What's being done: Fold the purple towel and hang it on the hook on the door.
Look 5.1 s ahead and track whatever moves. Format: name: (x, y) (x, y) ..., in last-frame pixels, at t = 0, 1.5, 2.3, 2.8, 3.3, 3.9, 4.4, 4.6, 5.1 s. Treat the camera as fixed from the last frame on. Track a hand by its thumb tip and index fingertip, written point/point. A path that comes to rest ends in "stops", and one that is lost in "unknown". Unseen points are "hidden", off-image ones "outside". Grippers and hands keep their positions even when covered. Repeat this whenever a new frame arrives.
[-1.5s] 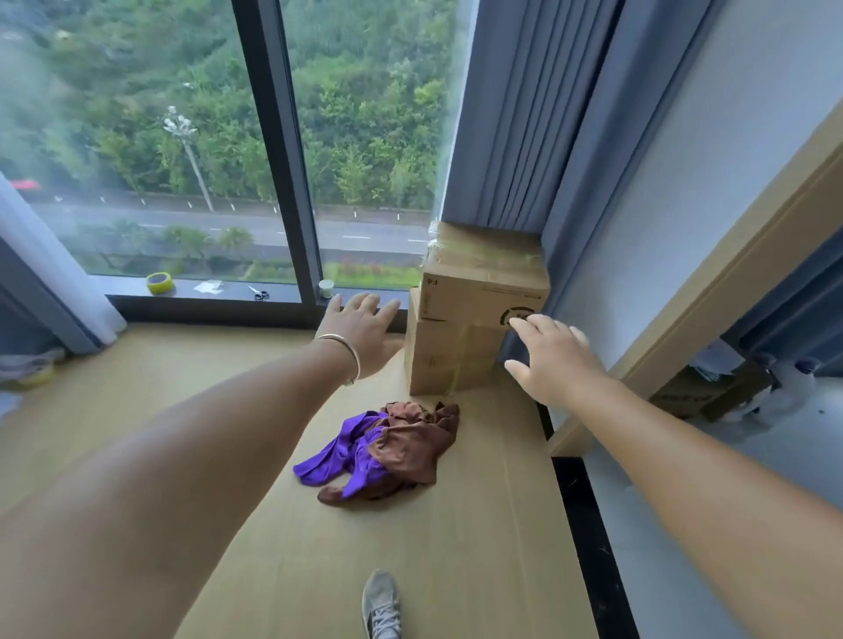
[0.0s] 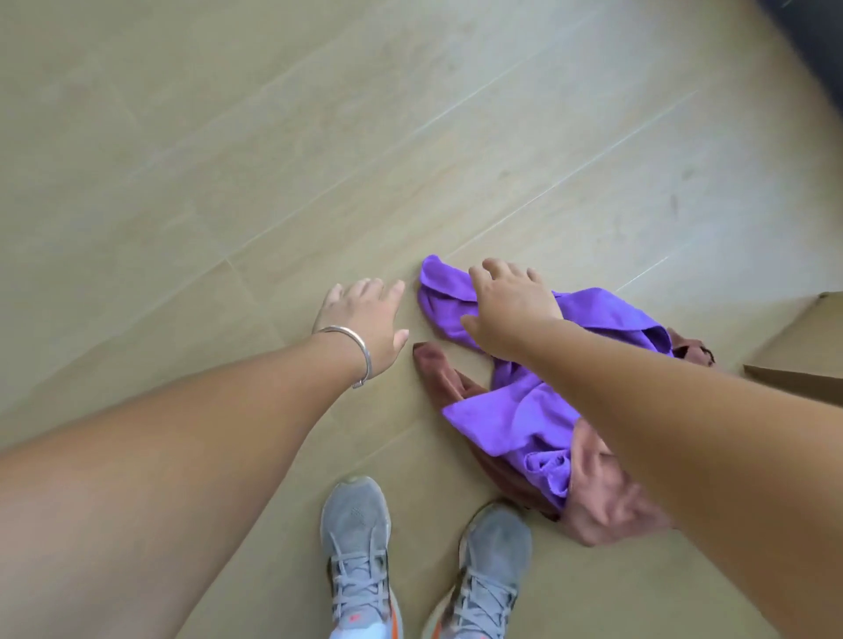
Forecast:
purple towel: (580, 314) hidden hidden outside hidden hidden outside outside (58, 444)

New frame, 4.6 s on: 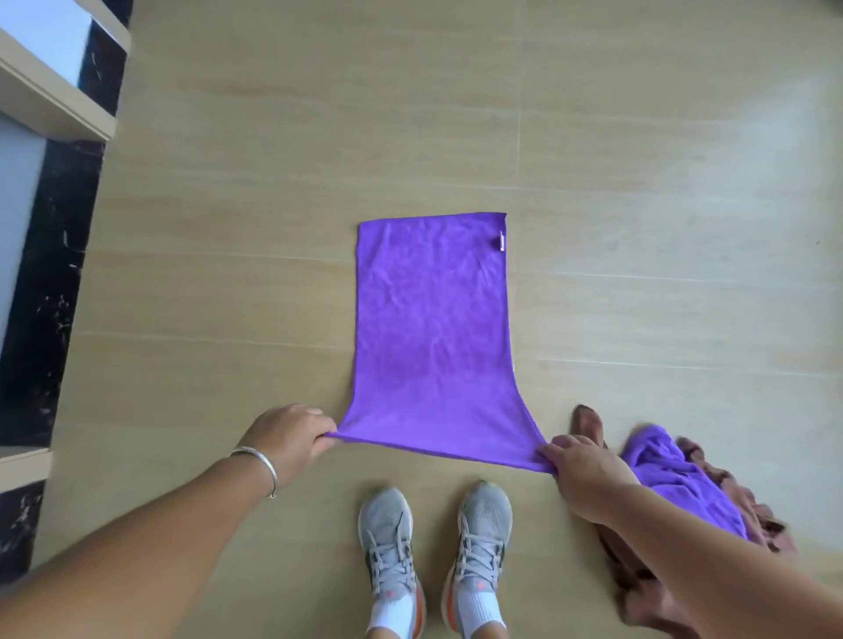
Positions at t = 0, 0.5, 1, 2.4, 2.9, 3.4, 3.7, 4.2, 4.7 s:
purple towel: (435, 343) (434, 327) (430, 331) (432, 276) (453, 270) hidden hidden hidden hidden
left hand: (338, 430)/(331, 435) (352, 272)/(353, 271) (398, 313)/(394, 288) (365, 320)/(375, 306) (298, 207)/(316, 209) unknown
right hand: (562, 461)/(537, 450) (519, 276)/(517, 285) (459, 318)/(459, 297) (501, 326)/(494, 315) (597, 224)/(571, 229) unknown

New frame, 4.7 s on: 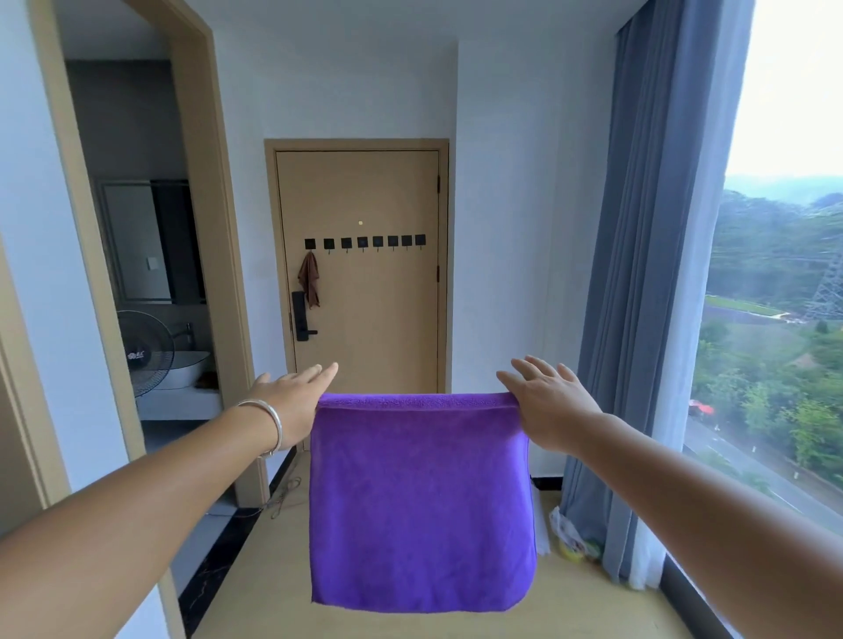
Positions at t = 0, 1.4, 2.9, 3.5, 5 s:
purple towel: (421, 501) (350, 353) (314, 308) (316, 296) (322, 274)
left hand: (295, 400)/(333, 356) (285, 314)/(301, 297) (270, 283)/(281, 278) (281, 273)/(285, 271) (308, 255)/(312, 253)
right hand: (526, 401)/(498, 364) (401, 304)/(390, 294) (348, 278)/(341, 273) (347, 269)/(341, 265) (345, 256)/(339, 256)

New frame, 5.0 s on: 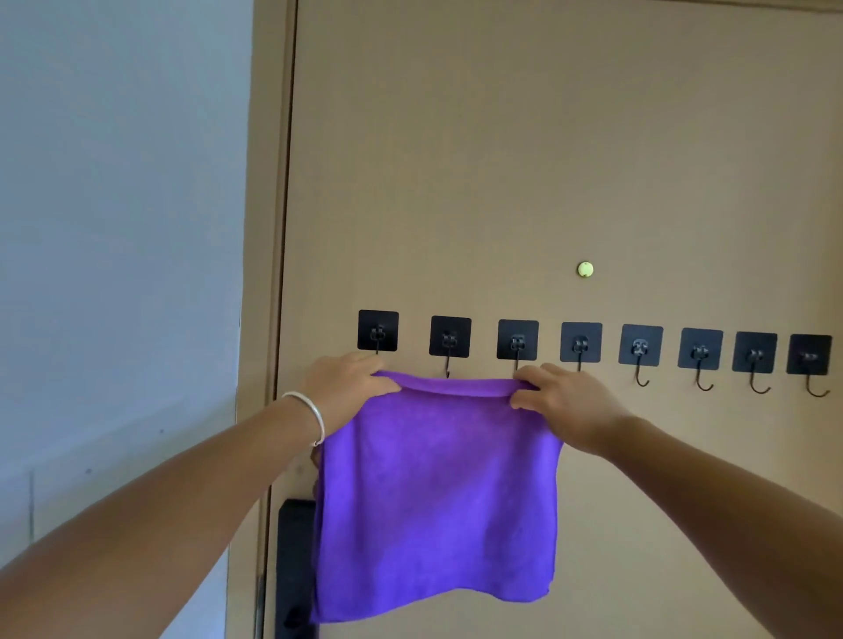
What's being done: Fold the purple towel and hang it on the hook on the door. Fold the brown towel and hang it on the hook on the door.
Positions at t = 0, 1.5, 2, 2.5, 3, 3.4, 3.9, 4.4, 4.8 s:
purple towel: (439, 490) (463, 408) hidden hidden hidden hidden hidden hidden hidden
left hand: (379, 386)/(396, 375) (580, 400)/(591, 370) outside outside unknown
right hand: (549, 410)/(516, 403) (685, 429)/(667, 417) outside unknown

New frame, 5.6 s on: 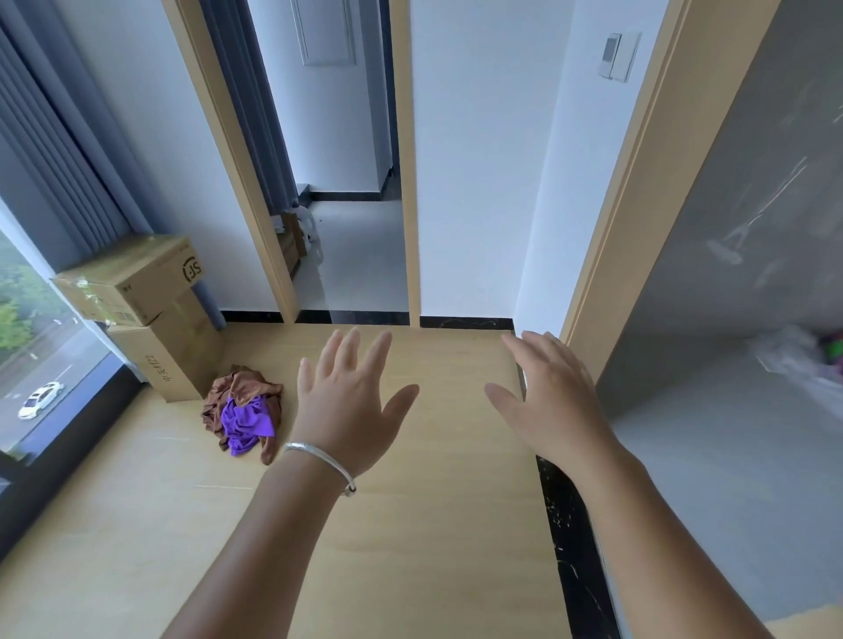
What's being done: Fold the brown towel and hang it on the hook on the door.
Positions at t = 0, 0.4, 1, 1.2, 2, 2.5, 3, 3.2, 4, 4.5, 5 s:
brown towel: (249, 389) (249, 389) (249, 389) (249, 389) (249, 389) (249, 389) (249, 389) (249, 389) (249, 389) (245, 388) (214, 373)
left hand: (415, 379)/(385, 325) (458, 302)/(433, 263) (412, 206)/(396, 186) (386, 191)/(370, 176) (303, 181)/(279, 169) (266, 201)/(238, 194) (200, 258)/(173, 264) (197, 286)/(174, 293) (241, 400)/(236, 392) (237, 404)/(240, 405) (190, 373)/(191, 374)
right hand: (490, 379)/(505, 331) (516, 312)/(526, 279) (449, 209)/(454, 189) (419, 192)/(422, 174) (326, 172)/(316, 159) (292, 189)/(277, 181) (229, 236)/(211, 234) (221, 262)/(204, 262) (262, 384)/(247, 383) (257, 389)/(251, 394) (222, 366)/(223, 362)

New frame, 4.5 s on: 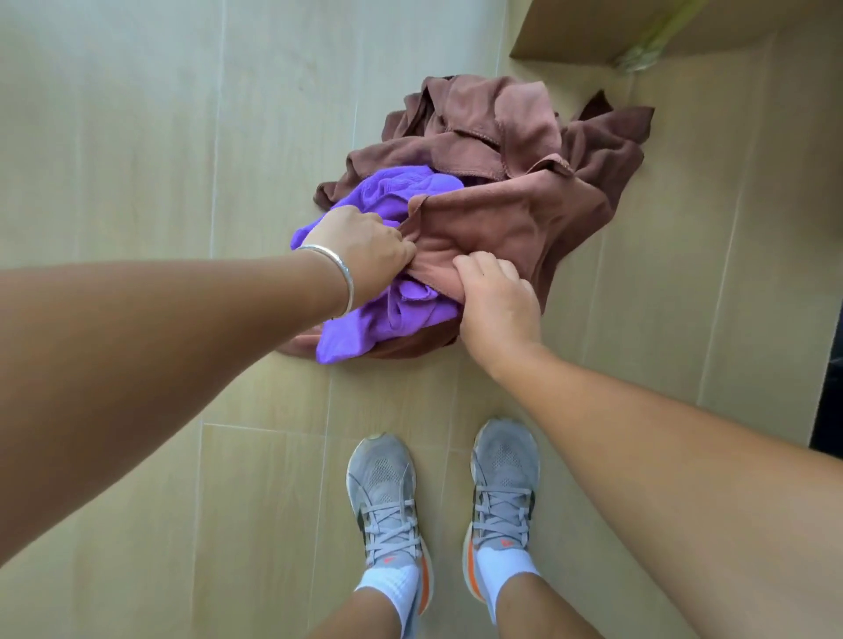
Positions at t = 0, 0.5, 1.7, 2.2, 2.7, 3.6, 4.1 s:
brown towel: (498, 224) (449, 105) hidden outside outside hidden outside
left hand: (387, 243)/(400, 244) outside unknown
right hand: (474, 290)/(461, 263) (494, 161)/(533, 153) unknown

